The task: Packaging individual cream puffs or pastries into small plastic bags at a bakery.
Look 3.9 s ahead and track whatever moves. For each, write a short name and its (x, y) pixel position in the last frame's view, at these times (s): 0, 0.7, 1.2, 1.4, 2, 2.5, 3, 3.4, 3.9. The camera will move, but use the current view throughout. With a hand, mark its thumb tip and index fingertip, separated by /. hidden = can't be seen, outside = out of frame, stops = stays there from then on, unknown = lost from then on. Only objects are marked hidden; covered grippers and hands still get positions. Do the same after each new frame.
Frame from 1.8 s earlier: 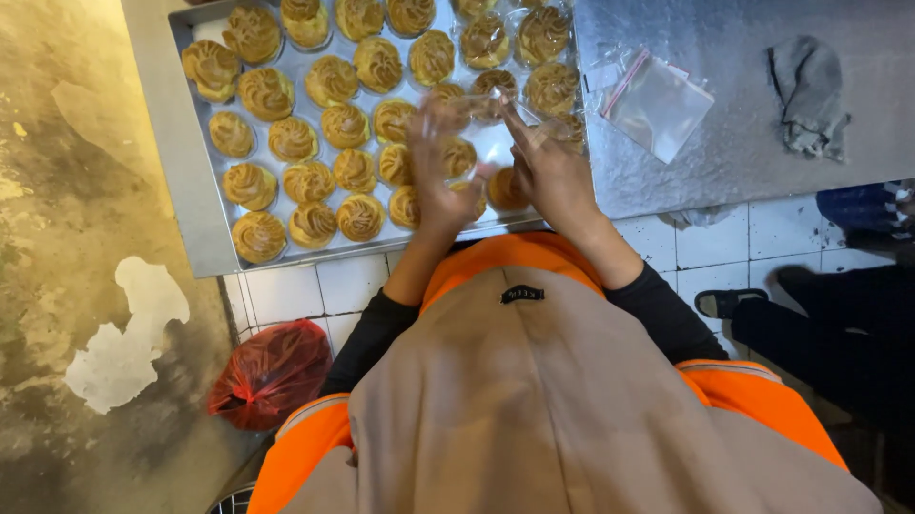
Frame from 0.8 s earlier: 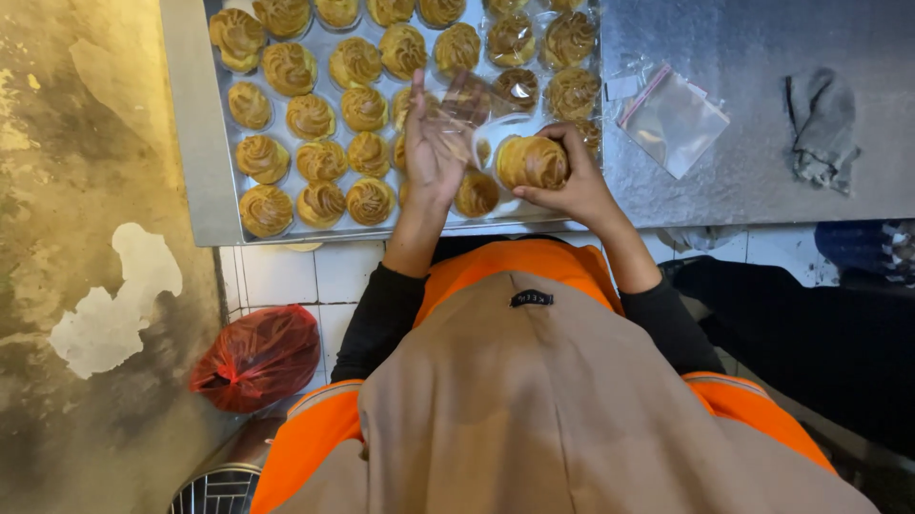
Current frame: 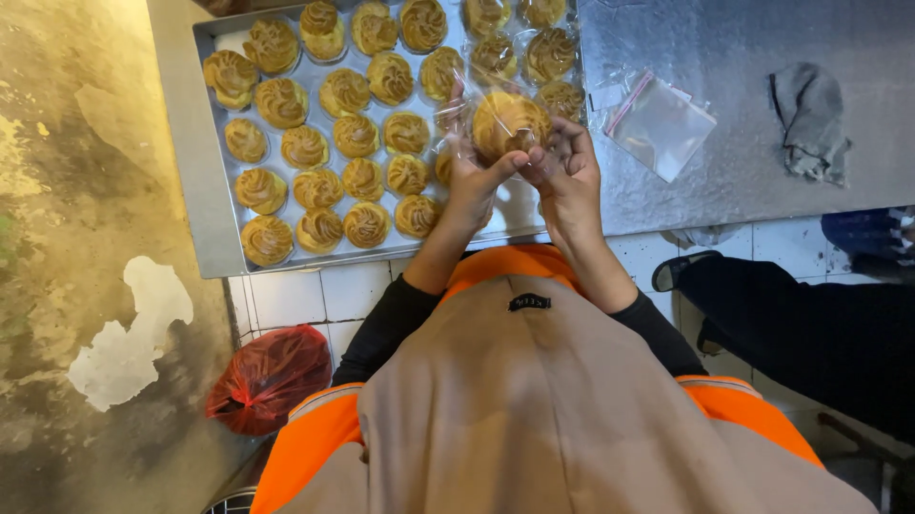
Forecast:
golden cream puff: (509, 124) (490, 112) (518, 197) (526, 182) (540, 194) (524, 167) (540, 159) (530, 149) (511, 149)
small clear plastic bag: (500, 114) (490, 111) (519, 188) (525, 173) (538, 185) (521, 164) (539, 154) (529, 144) (511, 145)
left hand: (533, 157)/(490, 96) (499, 149)/(503, 142) (538, 173)/(542, 137) (528, 174)/(530, 161) (541, 178)/(542, 175) (342, 56)/(347, 65) (515, 135)/(504, 128) (497, 109)/(474, 102) (488, 121)/(461, 115)
right hand: (538, 152)/(555, 127) (509, 176)/(516, 166) (528, 182)/(537, 184) (535, 167)/(534, 169) (538, 170)/(545, 166) (566, 147)/(568, 147) (570, 140)/(570, 135) (581, 123)/(604, 111) (530, 161)/(539, 139)

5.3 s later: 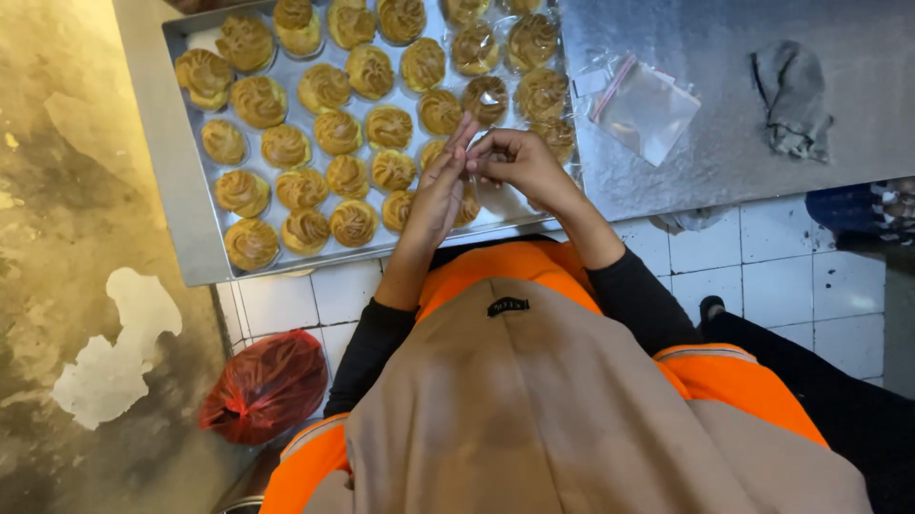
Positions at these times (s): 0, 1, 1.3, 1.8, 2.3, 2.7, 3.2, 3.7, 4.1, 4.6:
small clear plastic bag: hidden (645, 100) (649, 103) (519, 166) (498, 160) (502, 153) (478, 154) (454, 155) (336, 134) (356, 136)
left hand: (461, 150)/(478, 130) (422, 154)/(429, 136) (466, 148)/(470, 128) (488, 132)/(494, 124) (504, 159)/(504, 141) (501, 155)/(511, 139) (541, 171)/(548, 139) (445, 127)/(428, 85) (302, 111)/(289, 86) (323, 120)/(317, 98)
right hand: (475, 166)/(470, 163) (610, 121)/(620, 118) (644, 101)/(648, 103) (524, 170)/(524, 161) (509, 174)/(512, 160) (500, 190)/(502, 166) (493, 191)/(499, 152) (482, 190)/(470, 152) (440, 214)/(436, 176) (467, 224)/(453, 177)

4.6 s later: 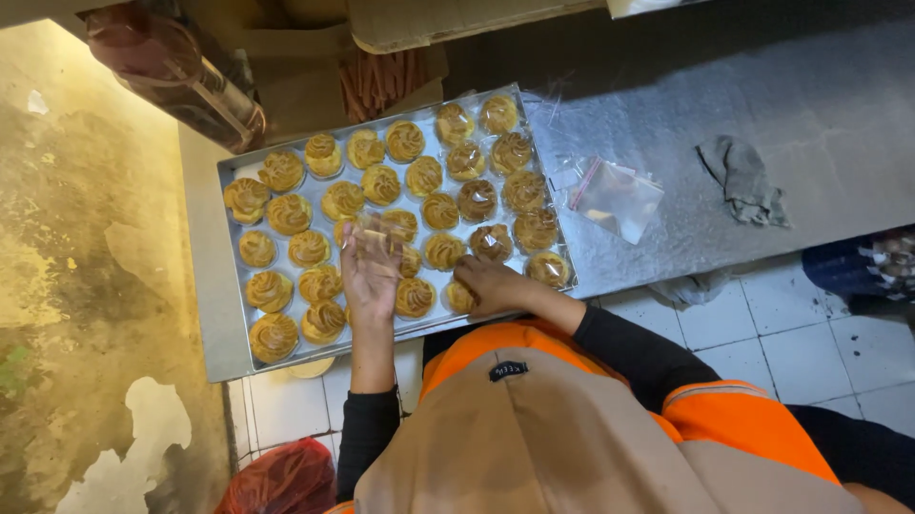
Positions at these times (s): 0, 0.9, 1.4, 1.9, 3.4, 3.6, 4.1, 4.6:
golden cream puff: (462, 296) (505, 216) (525, 211) (504, 208) (500, 262) (501, 250) (505, 253) (519, 245)
small clear plastic bag: (376, 246) (446, 207) (455, 193) (458, 189) (504, 259) (506, 251) (508, 253) (519, 244)
left hand: (350, 235)/(346, 220) (425, 201)/(417, 174) (422, 181)/(421, 149) (431, 210)/(402, 164) (506, 265)/(507, 257) (514, 261)/(505, 266) (508, 261)/(506, 258) (483, 269)/(462, 215)
right hand: (472, 317)/(457, 277) (523, 240)/(517, 193) (557, 231)/(549, 182) (532, 229)/(532, 192) (515, 256)/(514, 259) (516, 254)/(516, 251) (516, 260)/(518, 255) (540, 231)/(541, 230)

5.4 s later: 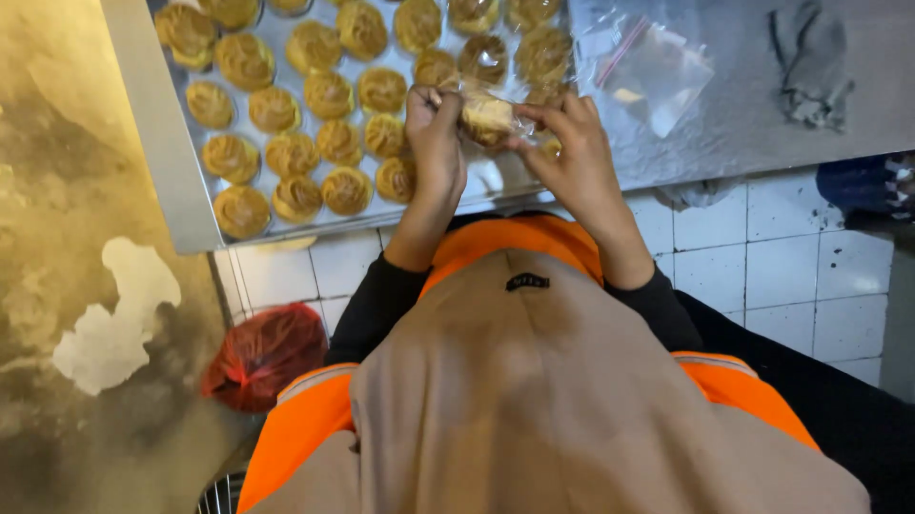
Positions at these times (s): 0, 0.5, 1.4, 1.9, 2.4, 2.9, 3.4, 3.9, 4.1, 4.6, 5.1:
golden cream puff: (488, 120) (519, 150) (492, 160) (491, 178) stops
small clear plastic bag: (488, 117) (514, 149) (492, 157) (491, 178) stops
small clear plastic bag: hidden hidden hidden hidden hidden (651, 94) (538, 128) (481, 101) (482, 121) (383, 130) (321, 119)
left hand: (454, 99)/(442, 101) (460, 154)/(480, 153) (467, 132)/(478, 112) (439, 115)/(431, 82) (387, 119)/(393, 99) (420, 116)/(425, 103) (524, 93)/(528, 90) (468, 106)/(469, 81) (491, 127)/(491, 101) (337, 104)/(358, 81) (284, 109)/(291, 79)
right hand: (507, 144)/(517, 110) (541, 104)/(539, 106) (492, 164)/(494, 139) (528, 70)/(533, 66) outside (629, 94)/(632, 97) (549, 97)/(560, 97) (489, 142)/(482, 118) (492, 144)/(492, 136) (428, 169)/(407, 145) (436, 145)/(448, 105)

